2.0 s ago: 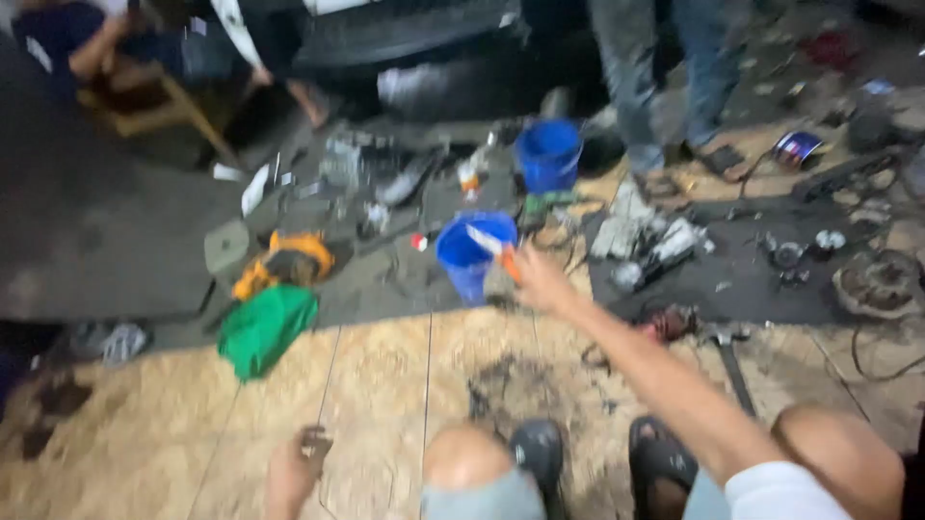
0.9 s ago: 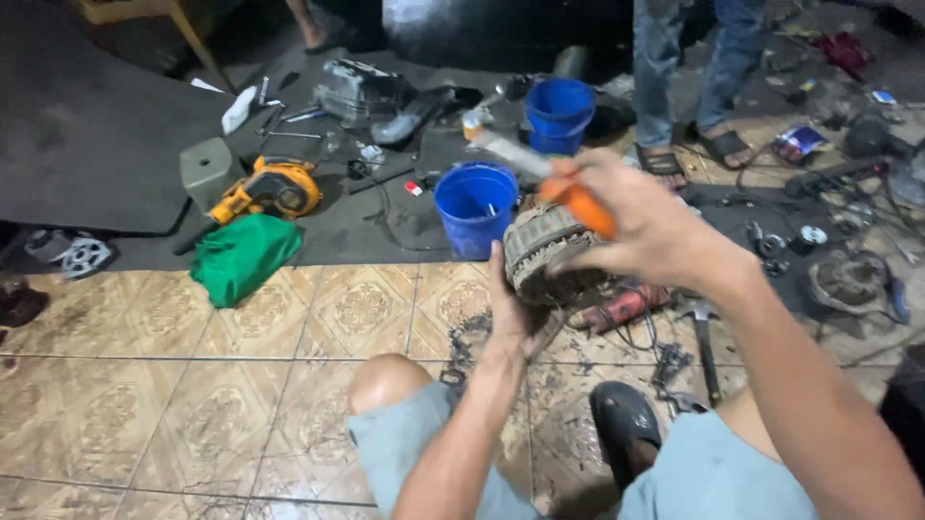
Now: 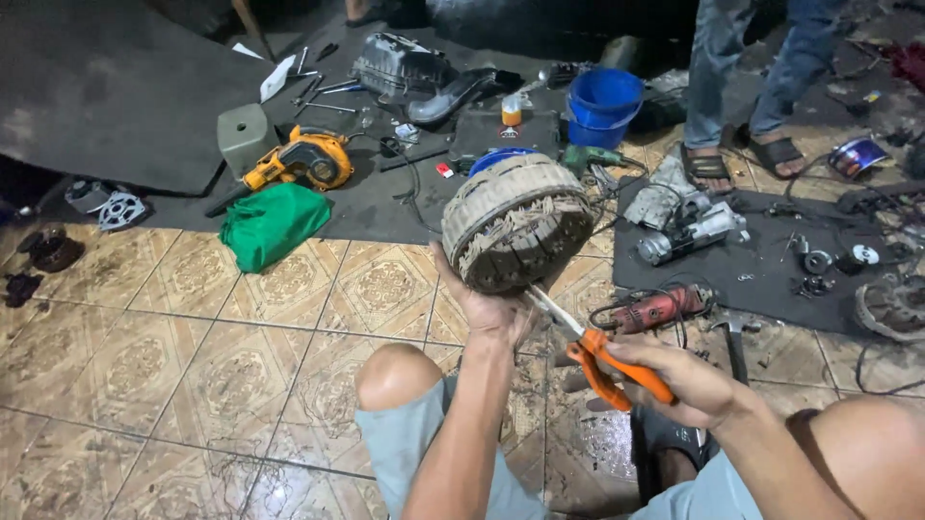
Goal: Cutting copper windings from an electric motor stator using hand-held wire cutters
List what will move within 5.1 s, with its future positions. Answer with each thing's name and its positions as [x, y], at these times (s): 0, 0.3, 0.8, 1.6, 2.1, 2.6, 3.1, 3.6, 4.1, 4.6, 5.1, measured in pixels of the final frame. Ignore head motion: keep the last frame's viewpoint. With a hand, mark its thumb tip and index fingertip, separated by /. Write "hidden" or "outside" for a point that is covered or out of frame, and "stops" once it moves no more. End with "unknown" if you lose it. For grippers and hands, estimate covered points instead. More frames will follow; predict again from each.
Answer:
orange-handled pliers: [596, 351] [617, 361] [634, 456] [630, 453] [627, 434] [635, 438] [627, 414] [643, 439] [624, 421] [578, 382] [599, 409]
ring-shaped motor stator with windings: [516, 224] [543, 246] [555, 310] [573, 323] [584, 312] [617, 347] [597, 320] [640, 353] [611, 345] [554, 364] [625, 331]
left hand: [433, 250]/[494, 208] [456, 262]/[529, 230] [486, 336]/[541, 302] [483, 336]/[555, 303] [486, 344]/[563, 290] [531, 328]/[589, 322] [513, 302]/[551, 288] [597, 320]/[604, 299] [660, 367]/[601, 325] [640, 422]/[640, 390] [661, 333]/[632, 325]
right hand: [611, 345]/[572, 352] [635, 359]/[599, 362] [663, 457]/[626, 451] [657, 454]/[641, 455] [653, 434]/[607, 438] [638, 426]/[622, 438] [643, 414]/[610, 409] [646, 427]/[634, 404] [620, 423]/[626, 452] [599, 431]/[611, 448] [596, 417]/[605, 441]

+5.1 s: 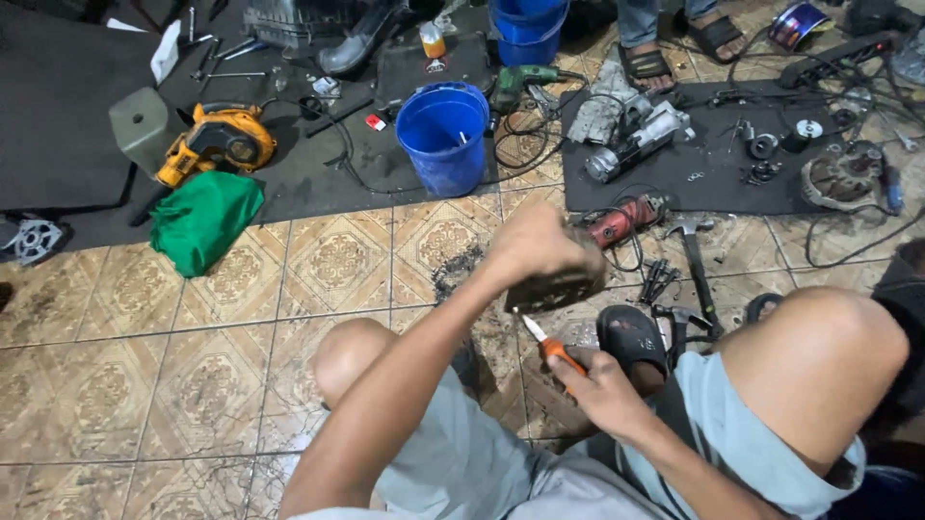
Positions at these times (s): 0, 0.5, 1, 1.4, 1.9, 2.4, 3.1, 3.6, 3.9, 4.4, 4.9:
orange-handled pliers: [552, 350] [572, 333] [555, 342] [556, 351] [565, 328] [570, 338] [569, 333] [554, 335] [562, 381] [560, 407] [719, 343]
ring-shaped motor stator with windings: [558, 272] [508, 209] [500, 230] [527, 258] [537, 232] [544, 242] [553, 244] [545, 244] [504, 206] [523, 234] [559, 313]
left hand: [593, 266]/[565, 263] [462, 150]/[433, 214] [444, 149]/[458, 206] [455, 206]/[475, 252] [503, 199]/[481, 249] [490, 204]/[485, 250] [503, 200]/[497, 252] [509, 196]/[500, 248] [436, 164]/[440, 216] [433, 191]/[426, 233] [469, 253]/[473, 291]
right hand: [550, 358]/[562, 378] [597, 332]/[565, 327] [560, 337]/[550, 338] [569, 341]/[579, 376] [554, 344]/[561, 353] [585, 327]/[585, 357] [568, 329]/[551, 332] [540, 352]/[557, 345] [556, 402]/[559, 376] [564, 426]/[547, 411] [650, 410]/[702, 352]

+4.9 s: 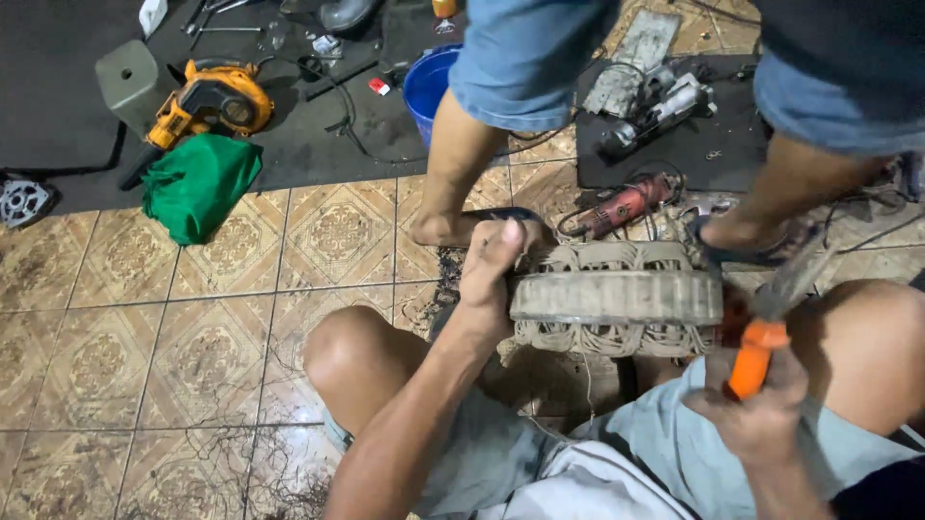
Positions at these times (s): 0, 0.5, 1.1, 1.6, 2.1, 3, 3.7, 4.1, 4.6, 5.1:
orange-handled pliers: [763, 332] [732, 257] [704, 255] [599, 346] [604, 339] [615, 335] [605, 332] [595, 378] [575, 378] [639, 352]
ring-shaped motor stator with windings: [614, 298] [619, 289] [612, 279] [526, 231] [542, 230] [552, 233] [577, 254] [530, 201] [466, 142] [456, 150]
left hand: [518, 229]/[514, 270] [565, 216]/[553, 266] [637, 334]/[595, 244] [537, 262]/[504, 183] [563, 266]/[521, 185] [563, 269]/[526, 193] [594, 285]/[566, 210] [532, 223]/[496, 151] [440, 193]/[390, 125] [421, 216]/[371, 139]
right hand: [680, 398]/[745, 341] [656, 318]/[693, 258] [626, 299]/[670, 263] [614, 354]/[590, 346] [612, 347]/[607, 347] [614, 336]/[603, 359] [591, 351]/[582, 349] [581, 401]/[583, 402] [577, 407]/[561, 376] [642, 376]/[627, 361]

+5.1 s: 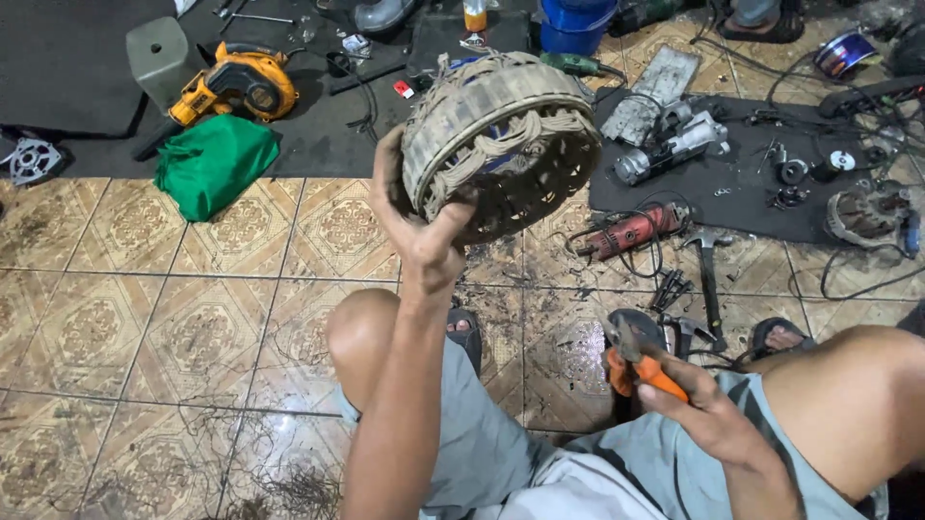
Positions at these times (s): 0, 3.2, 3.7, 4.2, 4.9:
orange-handled pliers: [640, 368] [570, 300] [635, 289] [612, 300] [605, 295]
ring-shaped motor stator with windings: [500, 147] hidden [597, 284] [585, 286] [597, 281]
right hand: [642, 391]/[627, 376] [595, 302]/[597, 305] [647, 294]/[647, 291] [630, 291]/[629, 286] [655, 324]/[659, 319]

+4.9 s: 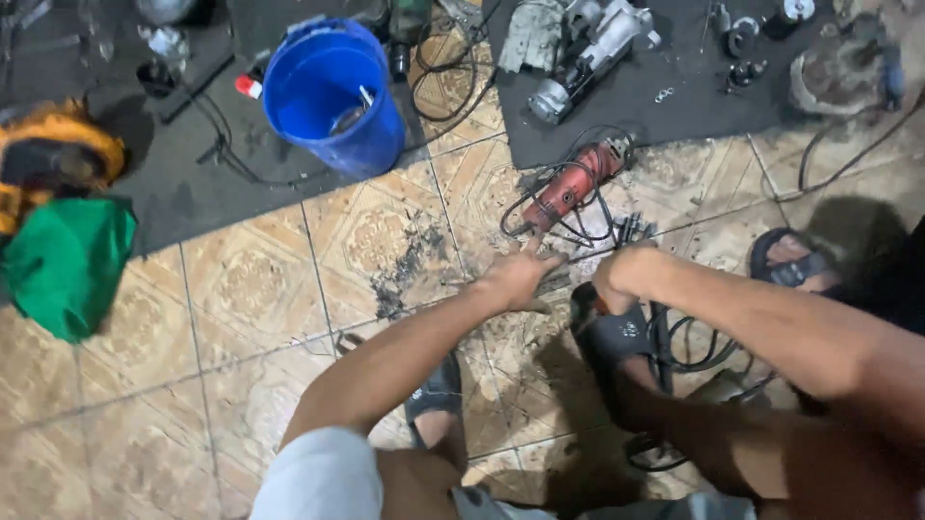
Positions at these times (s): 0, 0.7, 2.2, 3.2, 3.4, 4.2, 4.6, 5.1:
orange-handled pliers: [558, 284] [548, 283] [478, 302] [516, 373] [529, 377] [493, 323] [477, 312] [484, 310]
ring-shaped motor stator with windings: [542, 282] [472, 243] [454, 242] [445, 279] [442, 269] [440, 258] [455, 264] [455, 266]
left hand: [542, 310]/[556, 264] [461, 263]/[441, 225] [475, 248]/[440, 220] [447, 299]/[424, 262] [461, 267]/[421, 261] [429, 241]/[402, 250] [452, 257]/[413, 257] [449, 261]/[412, 255]
right hand: [622, 299]/[626, 288] [545, 278]/[550, 288] [470, 317]/[480, 326] [530, 388]/[530, 393] [538, 399]/[538, 396] [494, 316]/[501, 330] [474, 295]/[485, 312] [487, 296]/[499, 313]

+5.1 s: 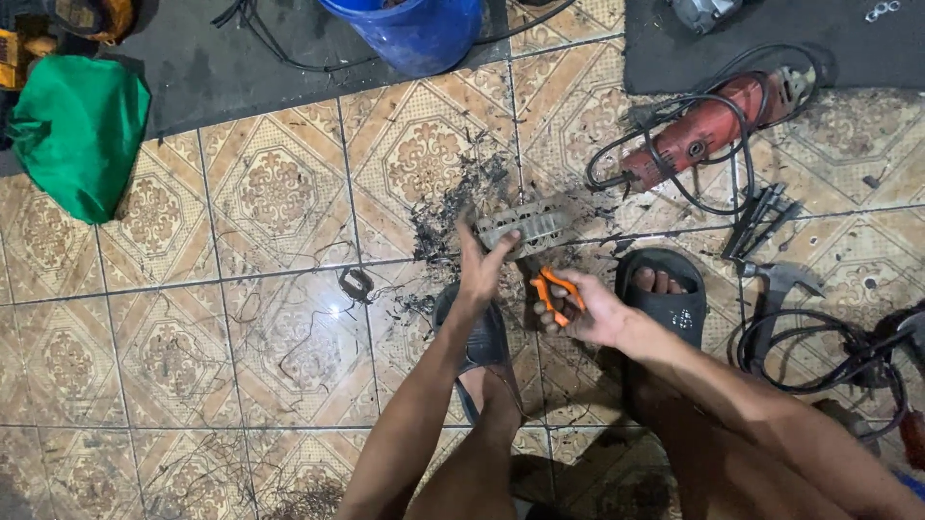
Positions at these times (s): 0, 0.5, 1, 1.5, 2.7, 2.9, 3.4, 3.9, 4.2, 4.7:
orange-handled pliers: [548, 286] [550, 294] [549, 297] [538, 298] [553, 326] [568, 364] [552, 366] [564, 357] [572, 373] [583, 276]
ring-shaped motor stator with windings: [523, 227] [521, 230] [520, 228] [520, 230] [525, 224] [528, 222] [521, 233] [517, 222] [515, 218] [502, 203]
left hand: [519, 222]/[468, 200] [519, 223]/[469, 204] [518, 226]/[469, 207] [517, 228]/[467, 211] [530, 217]/[457, 195] [530, 225]/[455, 198] [535, 244]/[478, 191] [541, 263]/[508, 209] [535, 249]/[502, 208] [530, 218]/[492, 195]
right hand: [554, 268]/[567, 293] [549, 268]/[567, 299] [548, 297]/[545, 303] [542, 291]/[537, 304] [558, 369]/[575, 364] [579, 379]/[593, 386] [571, 391]/[571, 381] [564, 377]/[582, 386] [580, 387]/[594, 399] [587, 294]/[590, 278]

